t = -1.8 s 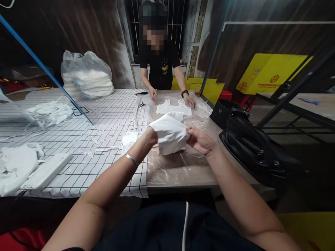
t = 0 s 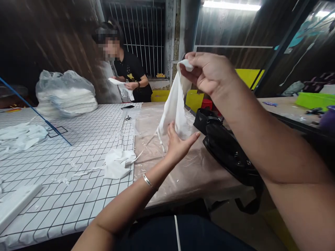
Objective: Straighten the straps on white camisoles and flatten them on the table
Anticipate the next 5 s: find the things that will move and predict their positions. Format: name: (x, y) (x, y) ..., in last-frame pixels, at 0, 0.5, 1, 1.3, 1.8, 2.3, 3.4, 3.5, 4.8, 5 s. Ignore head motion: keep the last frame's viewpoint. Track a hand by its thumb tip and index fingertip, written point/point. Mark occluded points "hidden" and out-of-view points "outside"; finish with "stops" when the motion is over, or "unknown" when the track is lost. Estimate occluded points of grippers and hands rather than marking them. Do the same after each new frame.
white camisole: (175, 108) (188, 105) (169, 108) (173, 171) (174, 178) (174, 179) (166, 182) (166, 182) (172, 182) (172, 182)
right hand: (186, 61)/(188, 55) (226, 69)/(226, 65) (202, 104)/(205, 101) (201, 172)/(202, 172) (157, 147)/(159, 146) (149, 131)/(148, 130) (158, 172)/(160, 173) (159, 168)/(161, 167) (155, 166)/(160, 166) (156, 166)/(160, 167)

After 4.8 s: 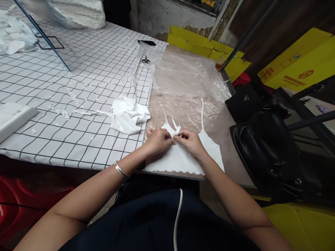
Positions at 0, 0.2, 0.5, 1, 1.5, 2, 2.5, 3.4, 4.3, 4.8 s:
white camisole: (182, 157) (182, 157) (182, 157) (181, 156) (181, 157) (182, 153) (183, 153) (177, 155) (191, 157) (182, 156)
left hand: (174, 141)/(170, 144) (174, 141)/(170, 144) (174, 140)/(169, 145) (171, 142)/(168, 144) (171, 141)/(168, 144) (171, 182)/(176, 161) (158, 187)/(164, 160) (212, 103)/(211, 102) (215, 130)/(222, 120) (193, 152)/(193, 149)
right hand: (172, 136)/(175, 137) (172, 136)/(175, 138) (173, 137)/(175, 138) (172, 136)/(175, 137) (172, 138)/(174, 139) (171, 113)/(174, 109) (191, 122)/(190, 115) (185, 167)/(189, 148) (221, 143)/(213, 143) (213, 142)/(212, 141)

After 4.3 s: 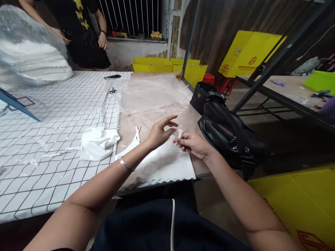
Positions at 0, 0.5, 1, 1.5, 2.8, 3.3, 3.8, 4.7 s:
white camisole: (160, 162) (161, 164) (159, 168) (158, 169) (152, 101) (143, 99) stops
white camisole: (98, 144) (98, 144) (98, 144) (98, 144) (98, 144) (98, 144) (94, 142) (146, 137)
left hand: (174, 131)/(177, 120) (169, 156)/(169, 154) (170, 155)/(166, 156) (170, 154)/(166, 157) (113, 88)/(109, 87) (124, 101)/(120, 96) (94, 127)/(92, 128) (144, 127)/(141, 125)
right hand: (175, 140)/(175, 142) (176, 141)/(178, 140) (171, 150)/(172, 146) (166, 151)/(168, 146) (175, 87)/(181, 88) (164, 90)/(169, 90) (99, 137)/(106, 130) (153, 107)/(155, 112)

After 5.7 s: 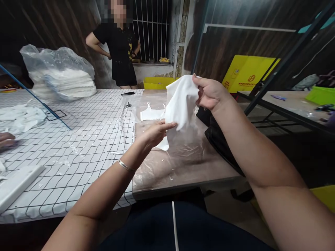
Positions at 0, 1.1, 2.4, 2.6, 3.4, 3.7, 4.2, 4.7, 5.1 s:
white camisole: (181, 105) (170, 86) (167, 167) (166, 170) (168, 165) (164, 164) (166, 166) (168, 168) (169, 169)
left hand: (176, 122)/(176, 124) (144, 67)/(141, 66) (149, 134)/(148, 139) (153, 137)/(148, 137) (158, 127)/(159, 130) (155, 133)/(156, 135) (153, 140)/(151, 139) (154, 162)/(154, 160) (157, 160)/(155, 163)
right hand: (192, 78)/(191, 79) (200, 81)/(195, 88) (162, 142)/(165, 146) (153, 140)/(154, 142) (165, 130)/(164, 131) (157, 138)/(155, 139) (155, 148)/(157, 148) (158, 148)/(161, 149) (158, 155)/(160, 157)

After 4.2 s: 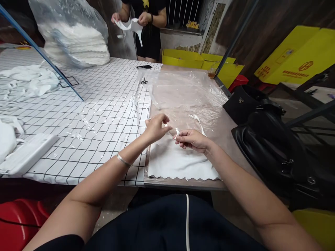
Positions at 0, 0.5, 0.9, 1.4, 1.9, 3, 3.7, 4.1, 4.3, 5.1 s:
white camisole: (181, 160) (181, 161) (182, 163) (182, 164) (182, 159) (175, 160) (184, 162) (185, 163) (187, 161) (190, 163)
left hand: (171, 129)/(169, 127) (167, 152)/(168, 150) (171, 151)/(169, 153) (173, 151)/(170, 154) (174, 192)/(178, 170) (196, 120)/(195, 121) (205, 120)/(208, 118) (208, 143)/(218, 142) (215, 133)/(217, 134) (196, 145)/(190, 144)
right hand: (174, 140)/(175, 140) (177, 140)/(179, 141) (175, 148)/(176, 149) (173, 148)/(176, 150) (165, 118)/(164, 117) (196, 169)/(197, 153) (213, 142)/(197, 143) (214, 141)/(213, 146) (221, 152)/(216, 157) (217, 149)/(213, 147)

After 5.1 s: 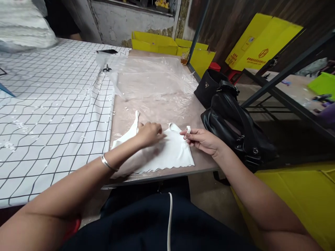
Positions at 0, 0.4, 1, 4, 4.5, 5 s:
white camisole: (160, 153) (158, 153) (157, 156) (145, 81) stops
left hand: (166, 134)/(161, 134) (166, 143)/(164, 142) (167, 143)/(165, 144) outside outside unknown
right hand: (183, 135)/(180, 134) (172, 131)/(174, 128) (171, 136)/(169, 135) unknown

